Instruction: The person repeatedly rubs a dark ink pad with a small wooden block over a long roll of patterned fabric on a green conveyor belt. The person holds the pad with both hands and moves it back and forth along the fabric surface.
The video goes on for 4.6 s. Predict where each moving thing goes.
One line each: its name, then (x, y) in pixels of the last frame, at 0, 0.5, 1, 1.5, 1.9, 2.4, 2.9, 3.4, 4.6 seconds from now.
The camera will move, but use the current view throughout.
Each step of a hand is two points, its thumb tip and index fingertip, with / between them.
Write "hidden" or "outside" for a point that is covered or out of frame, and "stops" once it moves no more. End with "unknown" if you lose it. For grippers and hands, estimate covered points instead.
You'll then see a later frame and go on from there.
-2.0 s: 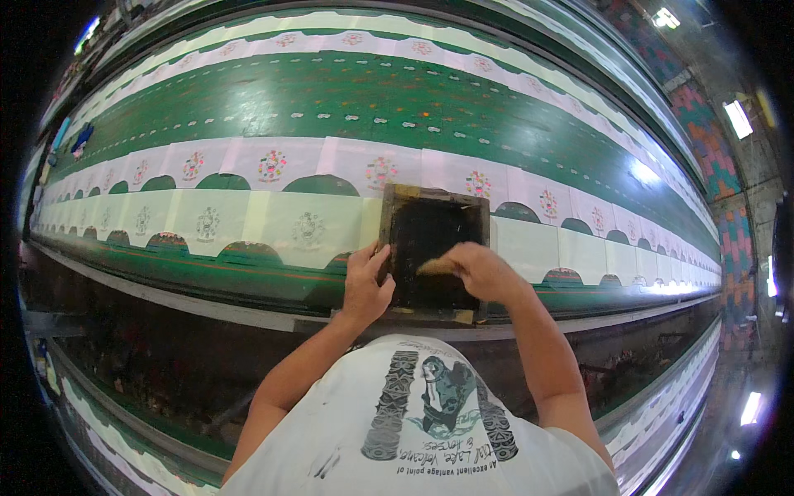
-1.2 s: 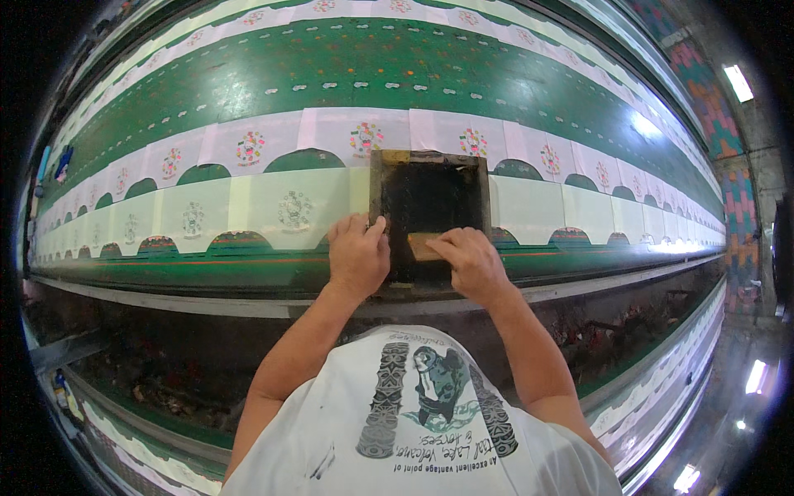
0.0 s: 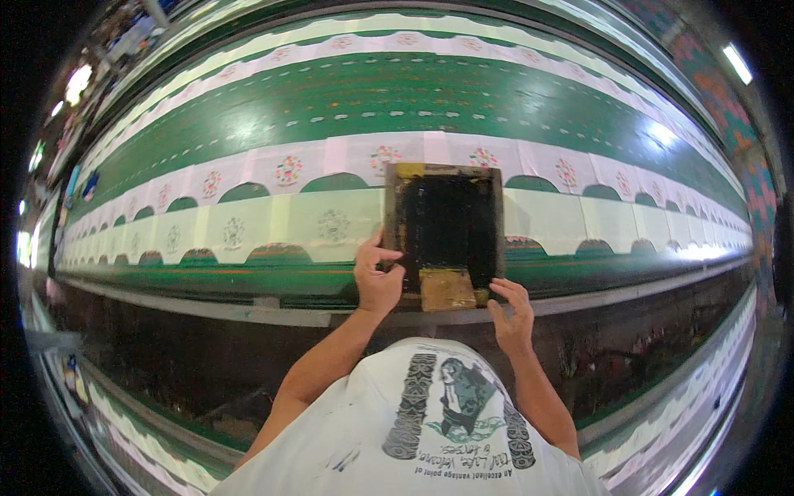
wooden screen-printing frame with black ink: (444, 234) (456, 233) (456, 234) (456, 236) (457, 238) (492, 227) (558, 234) stops
small wooden squeegee block: (447, 289) (458, 285) (457, 210) (456, 244) (459, 289) (496, 286) (561, 281) (569, 273) (567, 275)
left hand: (396, 266)/(397, 256) (410, 264)/(407, 257) (413, 263)/(411, 263) (414, 269)/(412, 265) (413, 266)/(413, 264) (446, 264)/(446, 262) (519, 261)/(519, 259) (517, 261)/(516, 255) (523, 260)/(521, 234)
right hand: (488, 305)/(492, 287) (468, 304)/(454, 283) (472, 215)/(447, 213) (472, 256)/(449, 240) (467, 311)/(453, 288) (525, 298)/(531, 277) (584, 291)/(588, 274) (577, 284)/(566, 272) (574, 290)/(563, 274)

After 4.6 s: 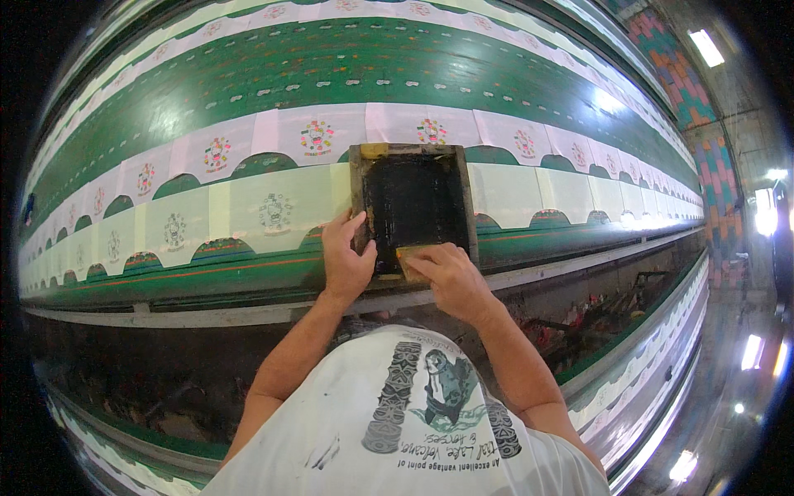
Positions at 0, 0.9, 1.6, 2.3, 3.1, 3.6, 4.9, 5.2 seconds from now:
wooden screen-printing frame with black ink: (412, 213) (509, 209) (506, 203) (506, 207) (521, 203) (570, 207) stops
small wooden squeegee block: (421, 262) (515, 254) (525, 242) (515, 198) (526, 252) (575, 245) (578, 199) (585, 233)
left hand: (368, 245)/(362, 214) (462, 236)/(467, 223) (468, 229)/(467, 214) (466, 224)/(467, 215) (481, 235)/(486, 222) (540, 231)/(545, 224) (542, 221)/(545, 216) (546, 222)/(546, 212)
right hand: (431, 280)/(413, 261) (540, 260)/(544, 245) (537, 250)/(520, 242) (527, 208)/(508, 196) (555, 248)/(558, 233) (593, 246)/(596, 234) (585, 207)/(573, 198) (590, 242)/(581, 233)

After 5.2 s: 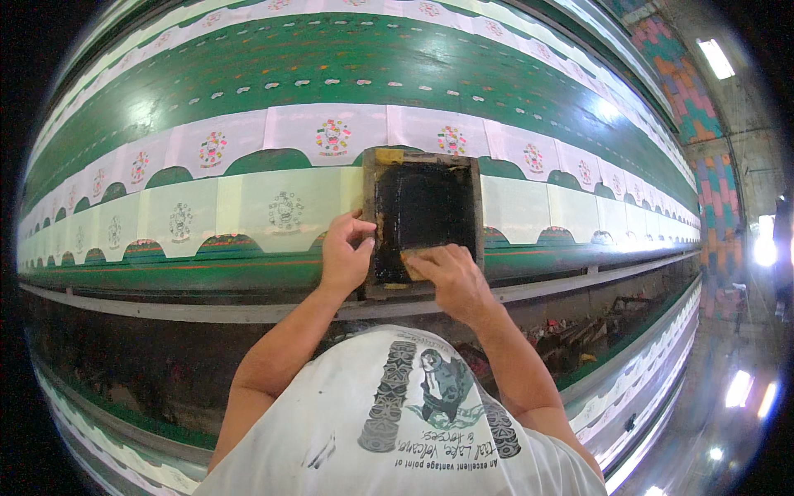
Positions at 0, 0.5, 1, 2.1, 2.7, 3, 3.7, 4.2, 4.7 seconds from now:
wooden screen-printing frame with black ink: (423, 219) (426, 219) (510, 221) (517, 223) (521, 221) (517, 223) (576, 223) stops
small wooden squeegee block: (426, 263) (430, 277) (512, 270) (524, 184) (528, 254) (525, 269) (576, 262) (587, 262) (585, 209)
left hand: (371, 241)/(370, 227) (370, 253)/(374, 239) (466, 250)/(473, 241) (477, 239)/(479, 228) (482, 242)/(486, 231) (477, 248)/(482, 234) (545, 244)/(550, 238) (547, 246)/(549, 240) (549, 237)/(549, 228)
right hand: (436, 277)/(413, 262) (468, 282)/(473, 261) (537, 281)/(543, 264) (537, 190)/(518, 178) (537, 264)/(523, 252) (529, 289)/(524, 270) (593, 266)/(599, 255) (589, 273)/(587, 261) (593, 214)/(582, 208)

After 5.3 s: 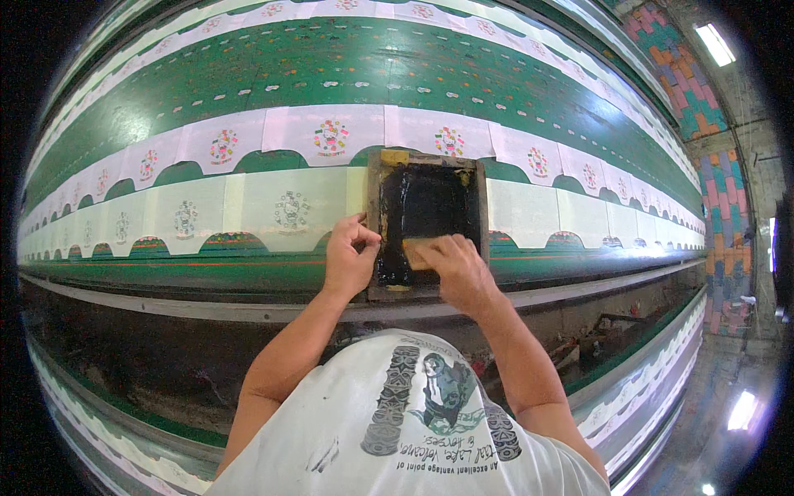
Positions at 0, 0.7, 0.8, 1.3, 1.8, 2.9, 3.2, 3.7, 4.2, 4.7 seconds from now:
wooden screen-printing frame with black ink: (428, 222) (450, 220) (474, 220) (532, 227) (527, 223) (528, 227) (534, 230) (559, 227) (590, 231) (587, 230)
small wooden squeegee block: (427, 253) (450, 281) (473, 278) (530, 275) (541, 269) (537, 270) (538, 275) (559, 270) (589, 270) (599, 265)
left hand: (372, 244)/(373, 238) (392, 253)/(398, 242) (419, 252)/(425, 242) (485, 252)/(489, 245) (487, 250)/(492, 240) (488, 242)/(490, 230) (490, 251)/(496, 235) (524, 251)/(531, 243) (561, 254)/(566, 247) (561, 252)/(565, 242)
right hand: (446, 270)/(423, 251) (501, 281)/(502, 266) (518, 280)/(517, 266) (559, 284)/(562, 271) (553, 275)/(542, 265) (546, 283)/(537, 267) (547, 288)/(549, 271) (580, 275)/(583, 263) (607, 274)/(611, 263) (606, 275)/(599, 264)

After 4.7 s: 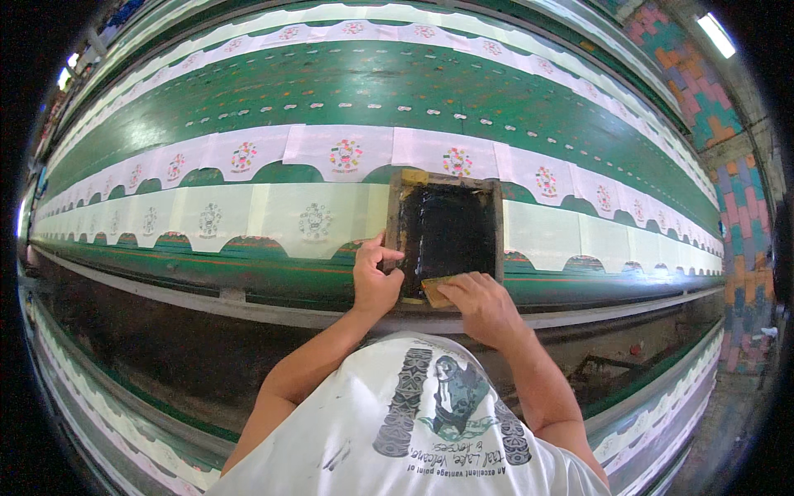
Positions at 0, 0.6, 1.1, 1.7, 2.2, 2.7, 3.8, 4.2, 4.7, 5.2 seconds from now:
wooden screen-printing frame with black ink: (444, 239) (446, 241) (446, 241) (444, 241) (448, 241) (536, 247) (549, 251) (552, 248) (552, 253) (600, 254)
small wooden squeegee block: (445, 291) (433, 195) (459, 200) (441, 281) (448, 296) (534, 296) (553, 211) (553, 256) (553, 295) (597, 294)
left hand: (395, 269)/(397, 256) (395, 255)/(392, 226) (394, 258)/(392, 226) (393, 256)/(390, 228) (392, 269)/(398, 249) (489, 274)/(496, 262) (512, 264)/(516, 258) (515, 267)/(520, 254) (507, 274)/(516, 256) (566, 275)/(573, 269)
right hand: (462, 307)/(445, 289) (449, 202)/(434, 191) (480, 206)/(461, 195) (458, 293)/(440, 276) (483, 307)/(488, 287) (561, 304)/(569, 288) (570, 218)/(554, 206) (567, 265)/(553, 253) (559, 309)/(557, 293) (605, 307)/(606, 295)

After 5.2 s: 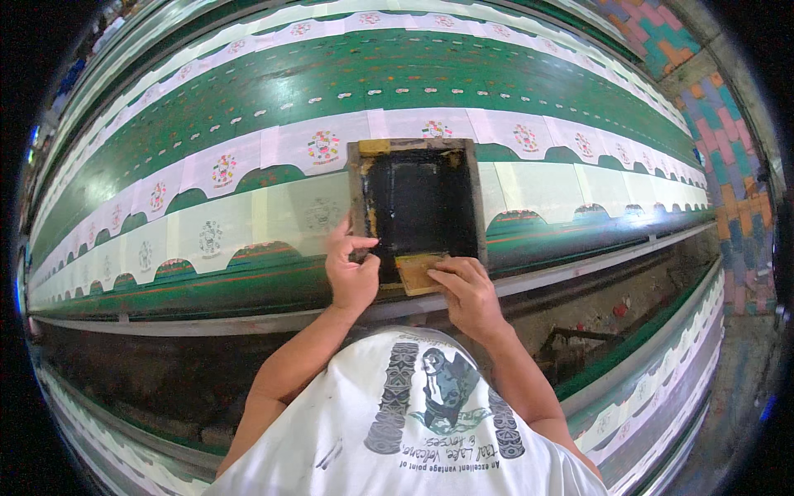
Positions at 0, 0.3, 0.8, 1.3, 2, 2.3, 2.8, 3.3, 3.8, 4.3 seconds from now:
wooden screen-printing frame with black ink: (417, 213) (460, 209) (460, 211) (460, 213) (460, 214) (463, 212) (519, 203) (556, 203) (550, 204) (551, 206)
small wooden squeegee block: (422, 273) (467, 265) (474, 262) (458, 166) (468, 258) (470, 265) (529, 255) (563, 248) (571, 224) (550, 173)
left hand: (370, 254)/(372, 244) (412, 247)/(415, 237) (415, 248)/(418, 238) (411, 236)/(412, 223) (416, 245)/(414, 230) (415, 250)/(418, 229) (477, 238)/(481, 229) (518, 235)/(523, 226) (517, 232)/(520, 223) (514, 227)/(516, 218)
right hand: (446, 288)/(435, 272) (489, 279)/(480, 264) (494, 275)/(475, 258) (475, 171)/(454, 161) (488, 268)/(467, 254) (484, 289)/(475, 266) (558, 258)/(562, 241) (580, 260)/(581, 244) (585, 225)/(568, 218) (562, 179)/(547, 168)

